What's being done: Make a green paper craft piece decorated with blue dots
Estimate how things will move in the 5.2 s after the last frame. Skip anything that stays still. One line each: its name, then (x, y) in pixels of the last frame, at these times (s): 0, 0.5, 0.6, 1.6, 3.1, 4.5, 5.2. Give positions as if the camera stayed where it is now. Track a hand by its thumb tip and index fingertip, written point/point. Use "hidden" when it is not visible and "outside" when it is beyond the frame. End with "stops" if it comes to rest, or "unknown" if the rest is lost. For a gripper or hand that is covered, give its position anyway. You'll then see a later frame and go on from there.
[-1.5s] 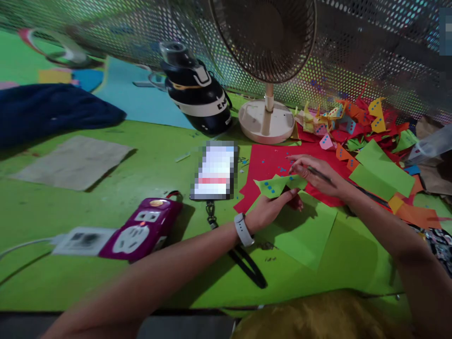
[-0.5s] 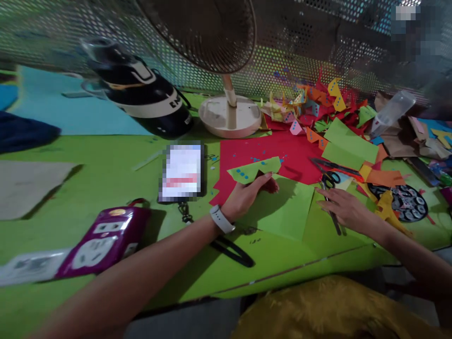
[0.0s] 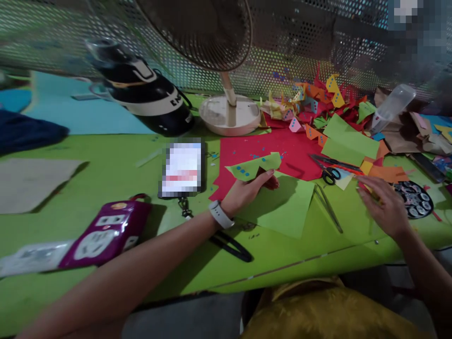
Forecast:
left hand: (275, 169)/(277, 185) (273, 179)/(276, 182) (272, 177)/(273, 184) (272, 173)/(276, 182) (275, 175)/(281, 183) stops
right hand: (359, 193)/(355, 179) (257, 200)/(259, 158) (256, 198)/(258, 158) (270, 172)/(270, 152) (267, 168)/(270, 163) (360, 181)/(362, 161) (390, 214)/(393, 205)

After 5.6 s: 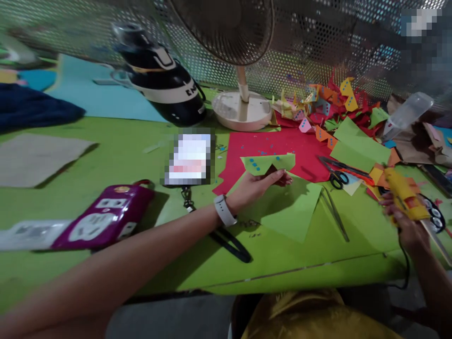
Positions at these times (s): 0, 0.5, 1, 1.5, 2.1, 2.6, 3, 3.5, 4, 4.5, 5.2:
yellow hot glue gun: (404, 193) (314, 181) stops
right hand: (391, 204)/(388, 203) (305, 195)/(311, 189) (304, 195)/(308, 191) (303, 195)/(308, 190) (304, 195)/(307, 190) (304, 196)/(307, 190) (303, 196)/(309, 194) stops

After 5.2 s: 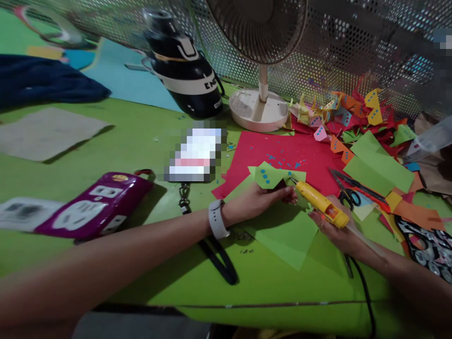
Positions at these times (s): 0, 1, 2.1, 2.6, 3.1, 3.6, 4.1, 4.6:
green paper butterfly with blue dots: (280, 175) (280, 176) (281, 178) (275, 173) (277, 176) (284, 182) stops
metal tweezers: (347, 261) (347, 261) (347, 261) (347, 261) (347, 261) (342, 234) (388, 184) (329, 155)
yellow hot glue gun: (321, 203) (321, 204) (339, 189) (397, 234) (420, 255) (423, 252) stops
left hand: (292, 190)/(295, 198) (292, 191)/(294, 198) (294, 192)/(294, 197) (294, 188)/(296, 192) (295, 188)/(294, 188) (297, 196)/(293, 195) (297, 196)/(295, 200) (295, 196)/(294, 201)
right hand: (309, 214)/(319, 214) (311, 213)/(320, 216) (328, 197)/(335, 195) (391, 248)/(397, 236) (426, 270)/(428, 259) (334, 250)/(344, 250) (380, 184)/(380, 184) (319, 160)/(319, 166)

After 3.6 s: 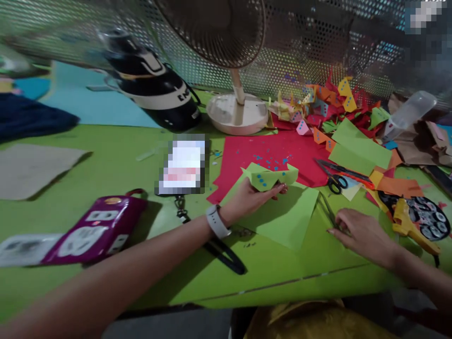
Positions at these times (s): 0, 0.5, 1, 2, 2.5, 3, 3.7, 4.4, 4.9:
metal tweezers: (331, 214) (359, 165) (312, 147) (291, 146) stops
left hand: (286, 187)/(283, 188) (286, 187)/(286, 192) (285, 188)/(284, 193) (282, 186)/(282, 191) (282, 185)/(280, 190) (281, 183)/(281, 187) stops
right hand: (328, 229)/(337, 228) (354, 164)/(357, 164) (302, 152)/(304, 157) (283, 149)/(281, 151) (283, 150)/(281, 151) (283, 150)/(281, 151) (281, 150)/(279, 151) (281, 144)/(284, 148) (281, 144)/(285, 148)

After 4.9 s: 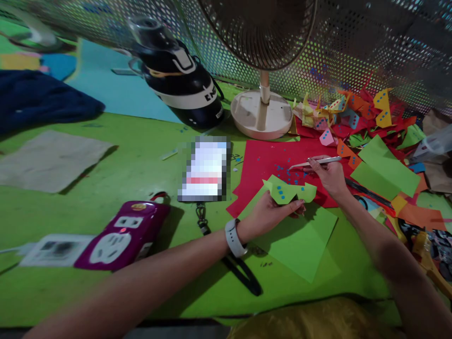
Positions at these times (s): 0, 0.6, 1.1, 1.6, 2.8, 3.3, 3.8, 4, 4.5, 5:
metal tweezers: (316, 163) (314, 163) (316, 162) (316, 162) (314, 166) (317, 164) (314, 166) (314, 167) (314, 167) (332, 156)
right hand: (307, 159)/(309, 161) (307, 159)/(309, 160) (307, 158)/(310, 160) (306, 159)/(309, 161) (302, 166)/(306, 165) (306, 163)/(311, 163) (303, 165)/(307, 165) (303, 166)/(308, 165) (302, 167)/(307, 166) (321, 152)/(328, 151)

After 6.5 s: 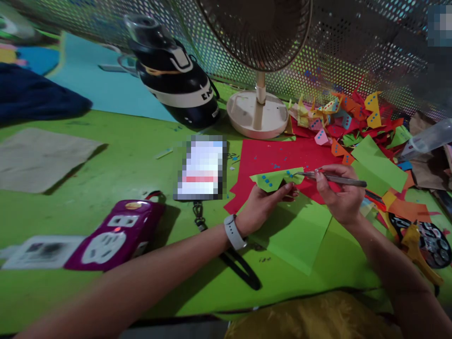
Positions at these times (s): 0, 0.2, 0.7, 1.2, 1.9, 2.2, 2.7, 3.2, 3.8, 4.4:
green paper butterfly with blue dots: (278, 177) (279, 177) (280, 177) (280, 177) (284, 185) (280, 179) (277, 181) (278, 181) (286, 178) (290, 192)
metal tweezers: (333, 178) (335, 178) (326, 167) (326, 166) (318, 167) (315, 176) (310, 183) (310, 182) (323, 171) (316, 179)
left hand: (294, 185)/(294, 188) (294, 186)/(295, 188) (291, 185)/(290, 189) (292, 186)/(291, 189) (297, 194)/(295, 198) (292, 188)/(291, 194) (296, 188)/(293, 186) (297, 189)/(294, 187) (297, 190)/(295, 194) (304, 204)/(298, 204)
right hand: (316, 175)/(319, 170) (318, 175)/(322, 170) (320, 159)/(326, 157) (319, 161)/(326, 159) (313, 162)/(305, 153) (301, 176)/(297, 181) (298, 178)/(295, 185) (299, 177)/(297, 185) (311, 166)/(304, 166) (335, 198)/(323, 190)

